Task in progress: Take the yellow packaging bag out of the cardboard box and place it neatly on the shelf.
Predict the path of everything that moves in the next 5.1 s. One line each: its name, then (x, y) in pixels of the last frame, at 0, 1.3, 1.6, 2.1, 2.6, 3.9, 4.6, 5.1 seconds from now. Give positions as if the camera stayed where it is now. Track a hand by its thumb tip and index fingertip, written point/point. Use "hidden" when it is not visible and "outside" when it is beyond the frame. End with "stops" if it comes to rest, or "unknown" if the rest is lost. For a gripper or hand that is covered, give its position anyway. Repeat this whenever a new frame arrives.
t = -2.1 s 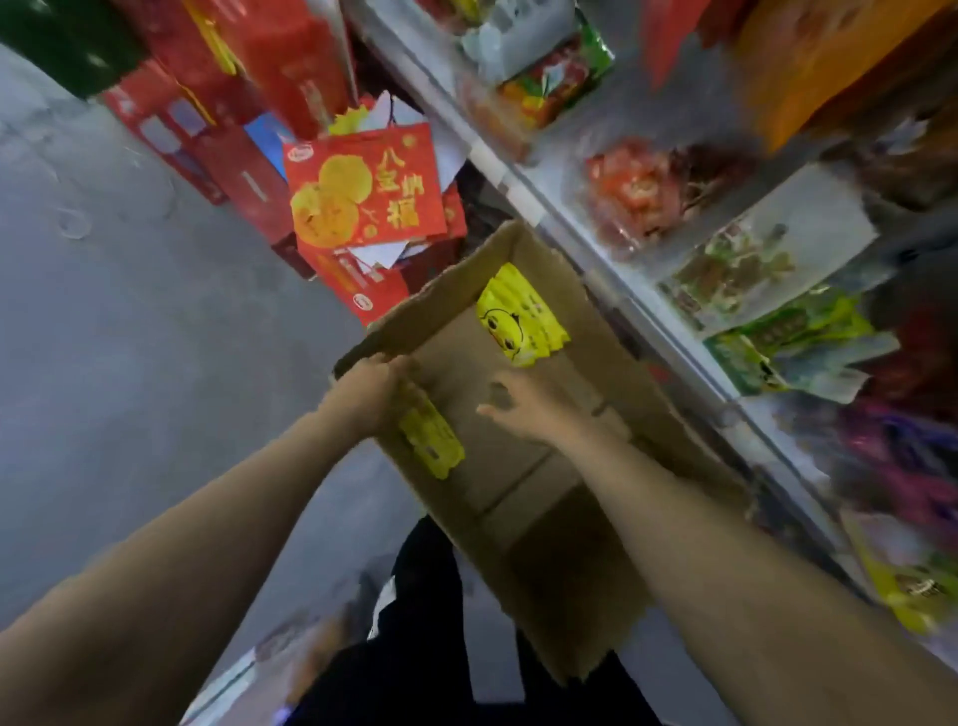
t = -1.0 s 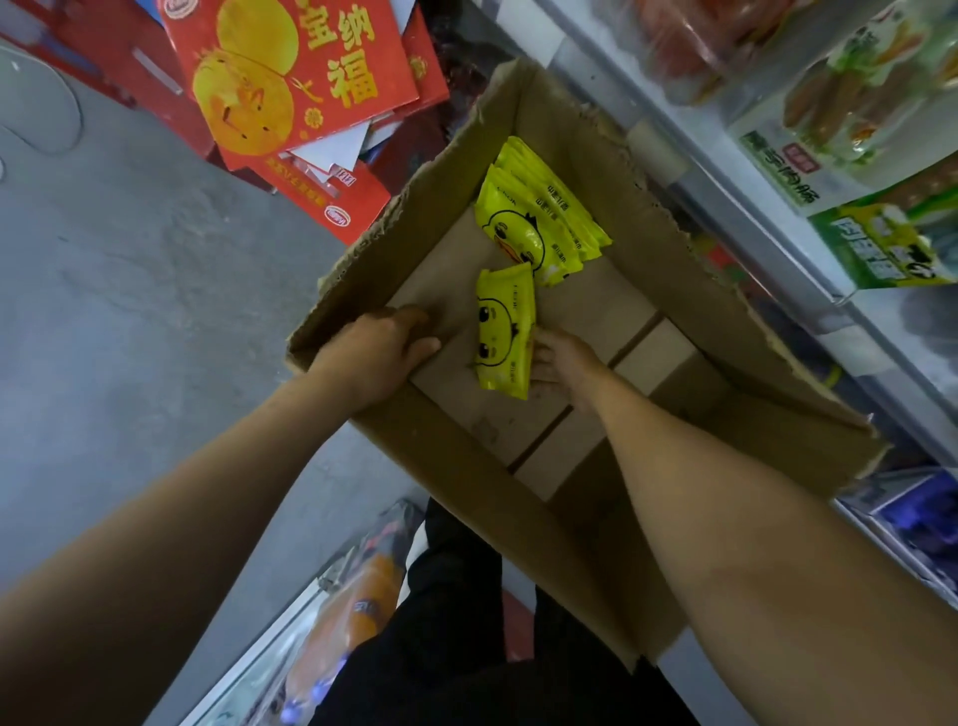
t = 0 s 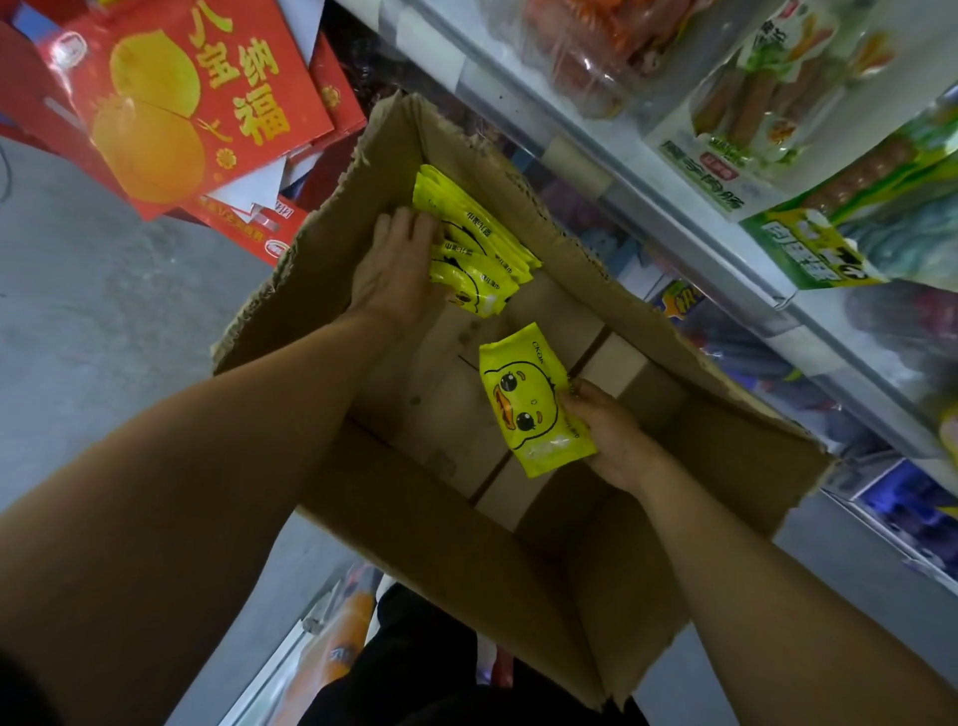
yellow duck-print packet: (534, 400) outside hidden hidden hidden hidden hidden hidden
yellow duck-print packet: (461, 280) outside hidden hidden hidden hidden hidden hidden
left hand: (450, 291)/(434, 235) outside unknown
right hand: (556, 394)/(542, 385) outside unknown

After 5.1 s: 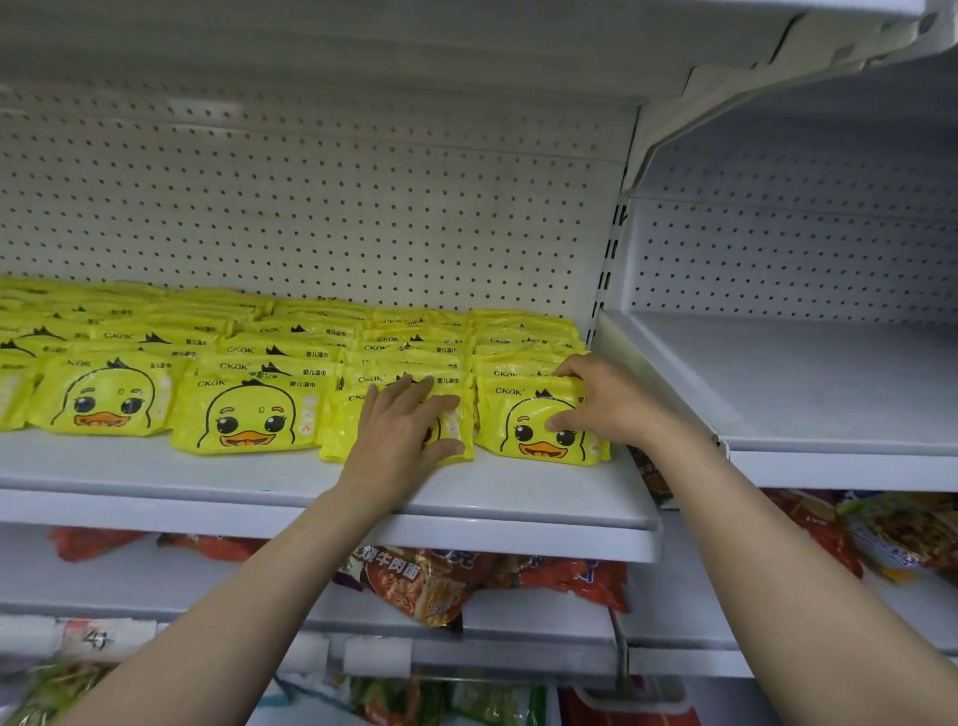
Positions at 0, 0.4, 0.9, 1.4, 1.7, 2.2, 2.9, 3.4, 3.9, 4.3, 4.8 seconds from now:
left hand: (464, 446)/(451, 404) (465, 442)/(452, 406) (464, 443)/(449, 399) (203, 412)/(200, 343) outside outside outside outside outside outside outside
right hand: (545, 426)/(553, 374) (540, 427)/(536, 371) (541, 424)/(535, 368) (291, 373)/(302, 326) outside outside outside outside outside outside outside

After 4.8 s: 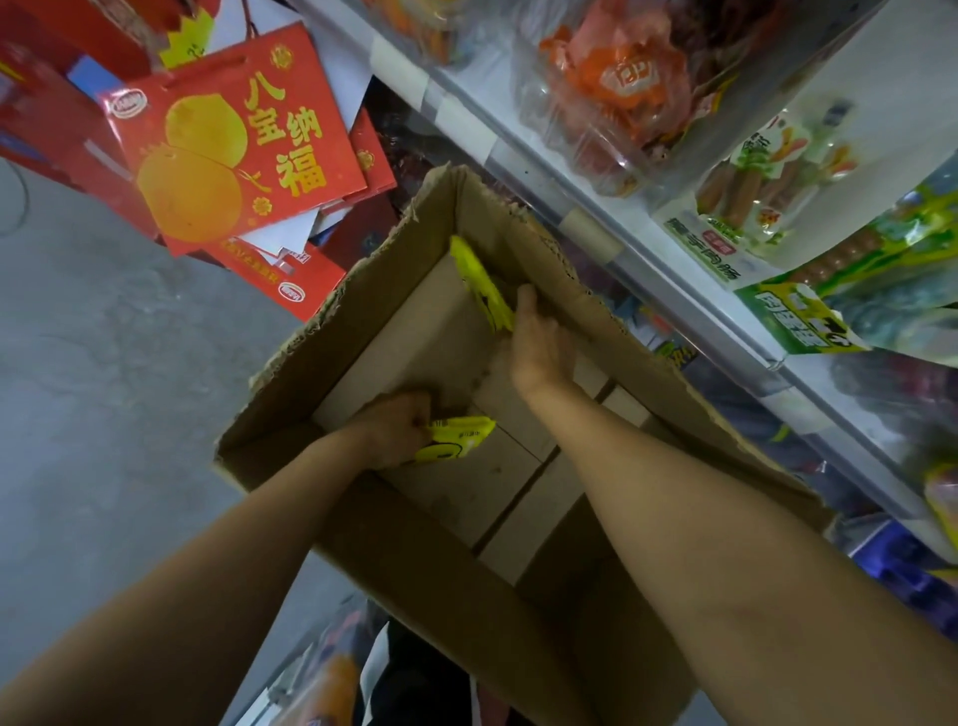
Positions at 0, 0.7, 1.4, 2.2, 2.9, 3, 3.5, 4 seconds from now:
yellow duck-print packet: (449, 439) (532, 551) outside hidden hidden hidden hidden hidden
yellow duck-print packet: (482, 284) (716, 431) hidden hidden hidden hidden hidden hidden
left hand: (429, 431)/(421, 428) (599, 592)/(546, 538) unknown
right hand: (518, 328)/(520, 302) (779, 443)/(754, 454) unknown

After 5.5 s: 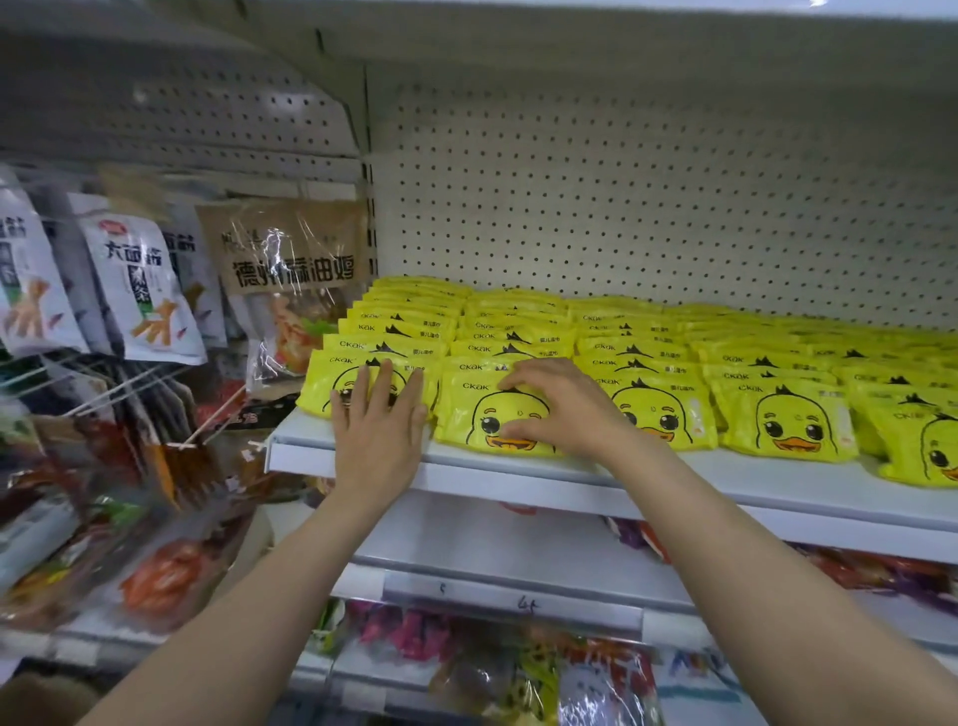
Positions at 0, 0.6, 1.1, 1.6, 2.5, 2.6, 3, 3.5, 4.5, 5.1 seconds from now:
yellow duck-print packet: (501, 413) (495, 414) (504, 417) (504, 417) (504, 417) (504, 417) (504, 417) (499, 420) (511, 379) (510, 373)
yellow duck-print packet: (364, 388) (374, 386) (372, 390) (384, 368) (387, 361) stops
left hand: (416, 407)/(414, 377) (373, 409)/(375, 377) (350, 414)/(356, 379) (371, 401)/(376, 354) (370, 388)/(377, 351) (373, 385)/(378, 347) (376, 377)/(380, 337) (484, 439)/(495, 397) (498, 406)/(501, 356) (503, 399)/(502, 353)
right hand: (498, 432)/(498, 388) (445, 410)/(446, 377) (377, 411)/(380, 382) (394, 400)/(397, 369) (392, 381)/(392, 352) (390, 377)/(391, 346) (393, 366)/(391, 337) (516, 424)/(518, 392) (523, 400)/(524, 368) (513, 390)/(520, 357)

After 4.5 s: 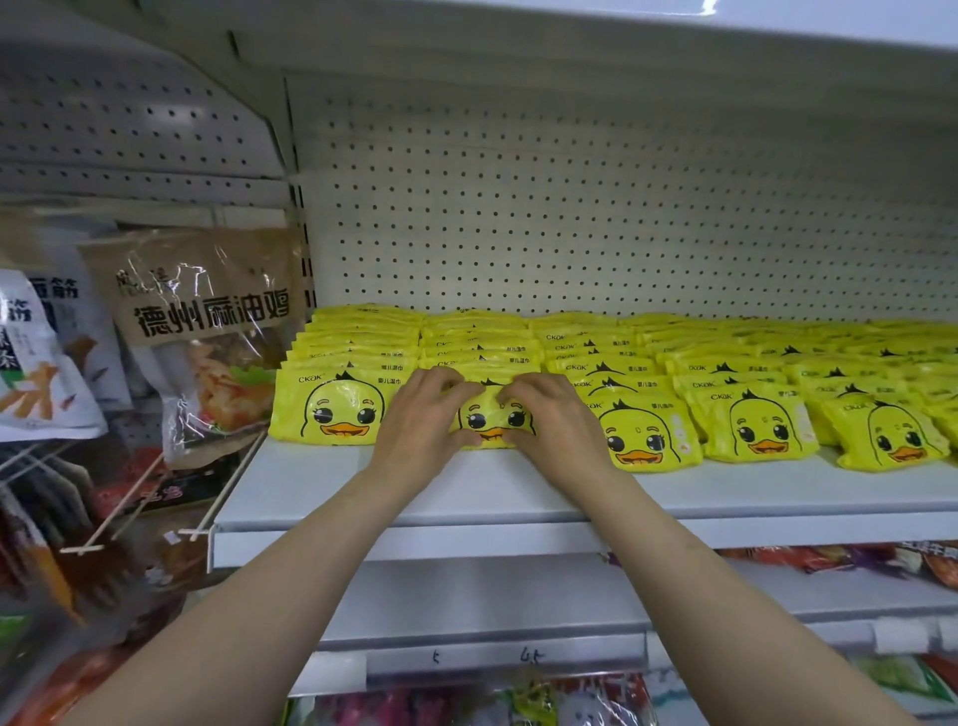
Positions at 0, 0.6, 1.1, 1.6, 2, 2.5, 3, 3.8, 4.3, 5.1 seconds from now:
yellow duck-print packet: (639, 434) (639, 434) (639, 434) (639, 434) (613, 436) (622, 428) (611, 411) (609, 396) (607, 392) (624, 393)
left hand: (477, 445)/(475, 389) (482, 436)/(475, 386) (479, 415)/(474, 381) (474, 439)/(471, 383) (587, 455)/(580, 399) (609, 464)/(609, 415) (605, 437)/(601, 388) (580, 421)/(594, 368) (574, 423)/(592, 370) (482, 448)/(480, 386)
right hand: (505, 435)/(502, 400) (492, 425)/(496, 388) (491, 407)/(495, 385) (487, 426)/(496, 384) (614, 436)/(614, 401) (655, 461)/(647, 429) (626, 428)/(626, 396) (611, 412)/(616, 378) (605, 413)/(615, 372) (510, 437)/(504, 392)

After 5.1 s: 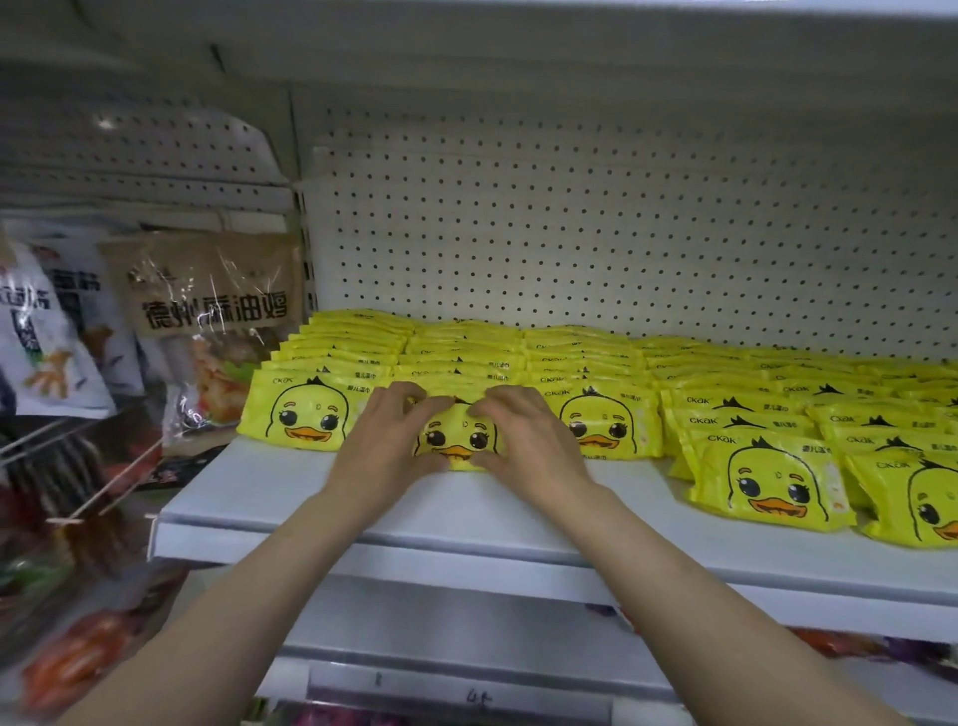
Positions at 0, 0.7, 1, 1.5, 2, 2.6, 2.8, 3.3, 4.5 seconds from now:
yellow duck-print packet: (771, 479) (771, 479) (771, 479) (762, 483) (749, 458) (730, 437) (727, 442) (726, 438) (741, 437)
left hand: (443, 466)/(446, 401) (476, 436)/(464, 375) (611, 441)/(596, 382) (756, 512)/(751, 444) (736, 492)/(744, 425) (715, 468)/(720, 405) (706, 469)/(712, 406) (698, 465)/(713, 404) (556, 465)/(572, 408)
right hand: (472, 458)/(471, 410) (492, 438)/(494, 395) (658, 426)/(661, 387) (804, 506)/(795, 462) (781, 503)/(779, 449) (757, 472)/(757, 424) (744, 472)/(748, 424) (731, 463)/(743, 416) (607, 452)/(602, 415)

